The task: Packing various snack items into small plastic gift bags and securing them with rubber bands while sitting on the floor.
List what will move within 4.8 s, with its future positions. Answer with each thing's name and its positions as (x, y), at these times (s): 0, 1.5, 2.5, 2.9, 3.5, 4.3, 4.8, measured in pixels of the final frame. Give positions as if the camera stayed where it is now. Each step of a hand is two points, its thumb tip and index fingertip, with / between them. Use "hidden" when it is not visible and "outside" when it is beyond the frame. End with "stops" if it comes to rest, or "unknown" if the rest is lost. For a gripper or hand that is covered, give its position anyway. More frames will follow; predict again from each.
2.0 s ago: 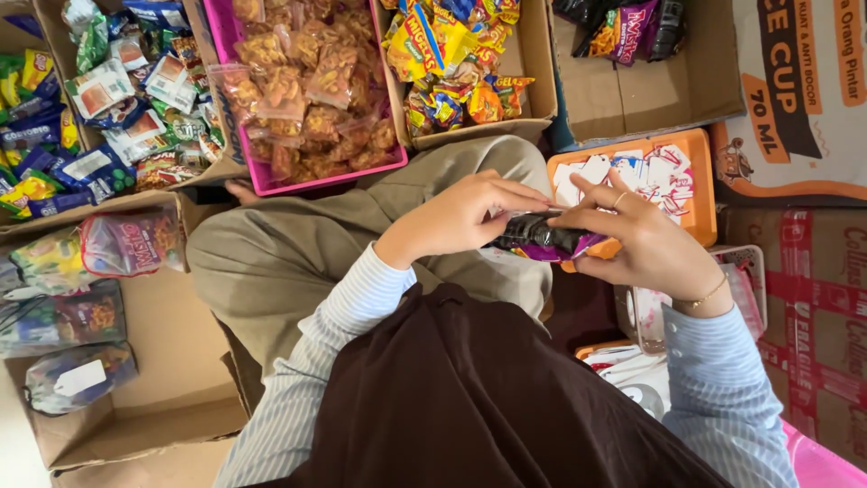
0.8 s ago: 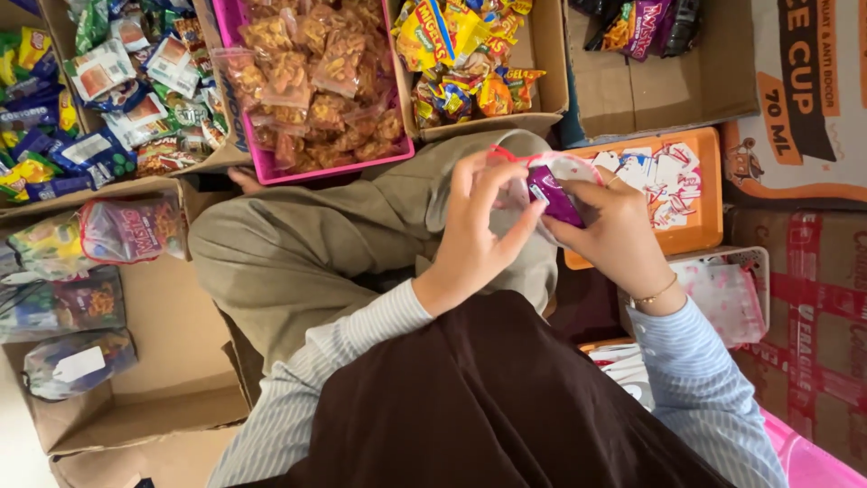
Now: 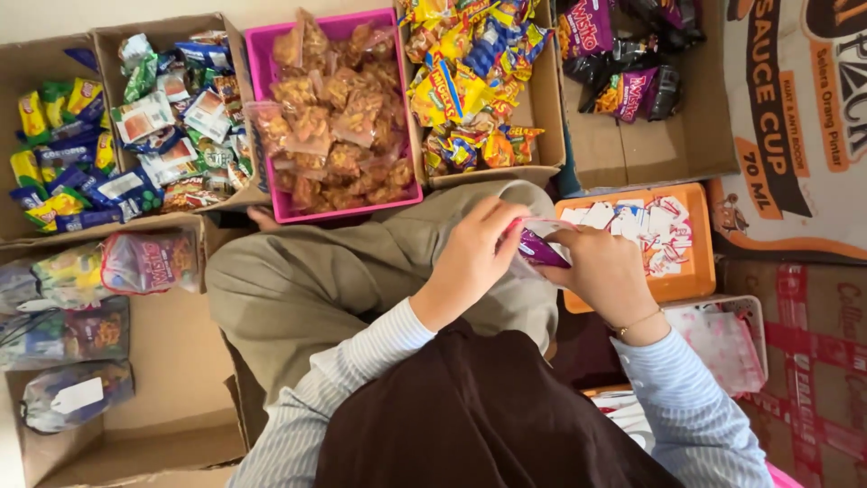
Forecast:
translucent gift bag with red drawstring: (534, 251) (541, 241) (535, 253) (532, 263) (523, 276) (520, 261) (535, 264)
yellow and orange snack packet: hidden (507, 110) (574, 249) (549, 246) (530, 254) (522, 248) (529, 251)
left hand: (519, 225)/(530, 215) (510, 232)/(532, 213) (516, 235)/(537, 221) (517, 241)/(541, 228) (514, 242)/(538, 235) (511, 234)/(530, 244) (515, 259)/(502, 268)
right hand: (546, 271)/(554, 241) (516, 112)/(525, 108) (577, 262)/(571, 238) (555, 250)/(545, 236) (530, 269)/(545, 253) (511, 287)/(514, 262) (528, 287)/(538, 267)

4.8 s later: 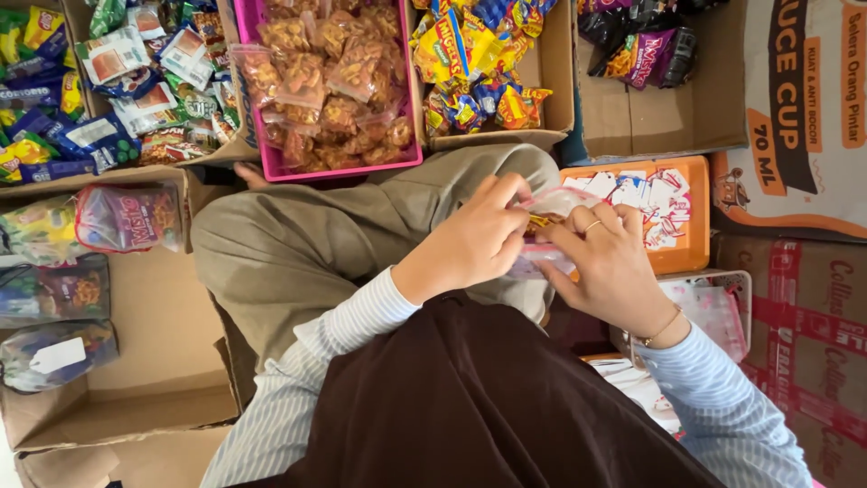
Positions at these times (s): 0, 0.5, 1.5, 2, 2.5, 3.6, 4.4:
translucent gift bag with red drawstring: (545, 237) (533, 252) (518, 223) (317, 261) (187, 303) (152, 289) (107, 323)
purple and black snack packet: hidden hidden (503, 232) (312, 276) (189, 320) (156, 302) hidden
yellow and orange snack packet: (539, 224) (537, 242) (516, 216) (321, 251) (188, 292) (142, 281) hidden
blue Pilus snack packet: hidden hidden hidden hidden hidden (36, 167) (189, 305)
left hand: (525, 231)/(511, 240) (526, 262)/(507, 248) (467, 229)/(497, 201) (272, 281)/(283, 241) (164, 346)/(137, 308) (146, 339)/(107, 302) (146, 343)/(113, 307)
right hand: (535, 261)/(546, 240) (553, 258)/(570, 256) (543, 252)/(546, 213) (363, 275)/(351, 244) (199, 277)/(172, 261) (44, 172)/(19, 143) (195, 289)/(170, 295)

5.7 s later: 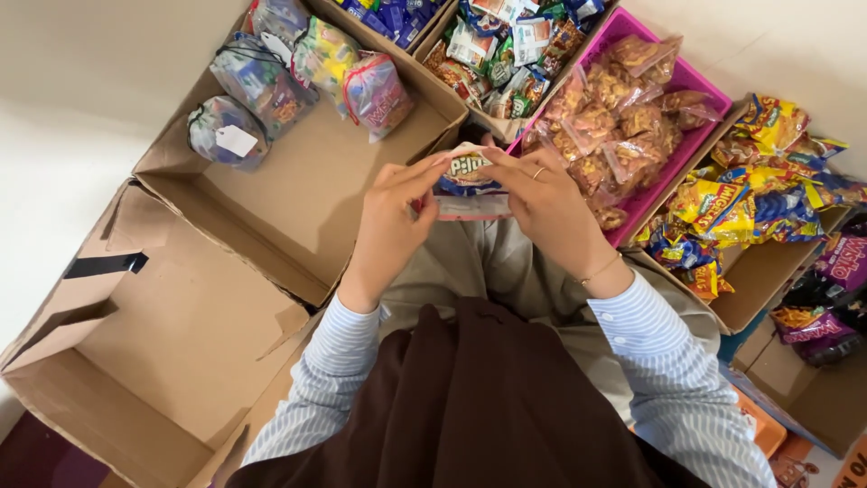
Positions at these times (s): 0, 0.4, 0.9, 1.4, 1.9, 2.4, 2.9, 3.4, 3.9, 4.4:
translucent gift bag with red drawstring: (470, 194) (465, 194) (470, 203) (437, 155) (434, 130) (488, 151) (662, 289) (759, 436) stops
blue Pilus snack packet: (467, 174) (460, 181) (463, 189) (436, 150) (434, 123) (479, 132) hidden hidden hidden hidden
slim dark blue wafer packet: hidden hidden hidden (400, 59) (405, 71) (533, 147) (666, 272) (747, 407) (742, 420) (748, 426)
left hand: (428, 196)/(452, 158) (429, 207)/(459, 165) (420, 205)/(445, 165) (413, 179)/(429, 127) (409, 148)/(426, 100) (454, 156)/(482, 101) (627, 269)/(697, 242) (756, 405)/(834, 410) (754, 403)/(825, 419) (747, 404)/(823, 428)
right hand: (514, 182)/(477, 168) (482, 194)/(467, 179) (495, 171)/(488, 154) (410, 46)/(402, 41) (421, 69)/(421, 62) (561, 160)/(575, 131) (688, 264)/(674, 251) (768, 412)/(766, 399) (755, 428)/(759, 414) (766, 449)/(771, 445)

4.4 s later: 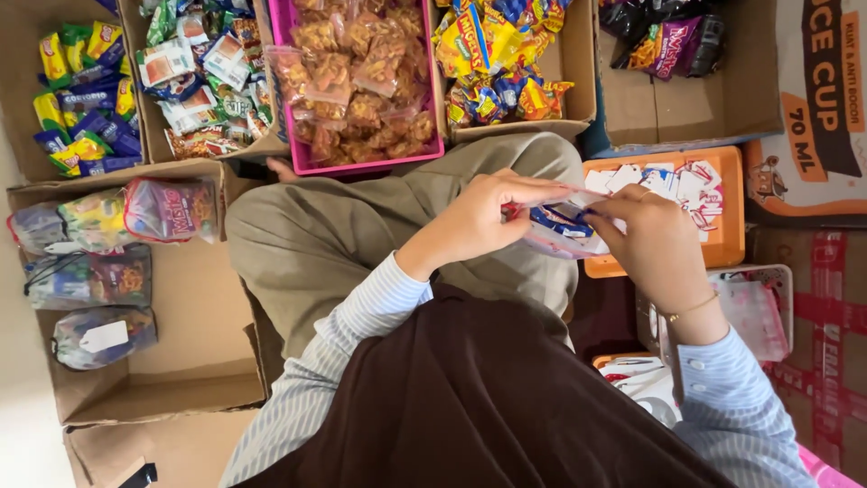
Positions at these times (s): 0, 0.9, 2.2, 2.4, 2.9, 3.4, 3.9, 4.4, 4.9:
translucent gift bag with red drawstring: (564, 228) (564, 232) (579, 222) (578, 224) (564, 224) (565, 218) (577, 212) (576, 229) (592, 213)
left hand: (522, 217)/(569, 187) (514, 225)/(563, 202) (534, 201)/(574, 189) (519, 211)/(546, 175) (462, 184)/(470, 176) (407, 173)/(415, 163) (546, 235)/(588, 156) (591, 233)/(602, 215) (601, 225)/(608, 218)
right hand: (594, 219)/(596, 212) (612, 231)/(599, 211) (641, 225)/(644, 218) (654, 229)/(652, 225) (689, 259)/(689, 255) (742, 254)/(741, 248) (713, 253)/(704, 263) (724, 208)/(708, 217) (688, 213)/(691, 210)

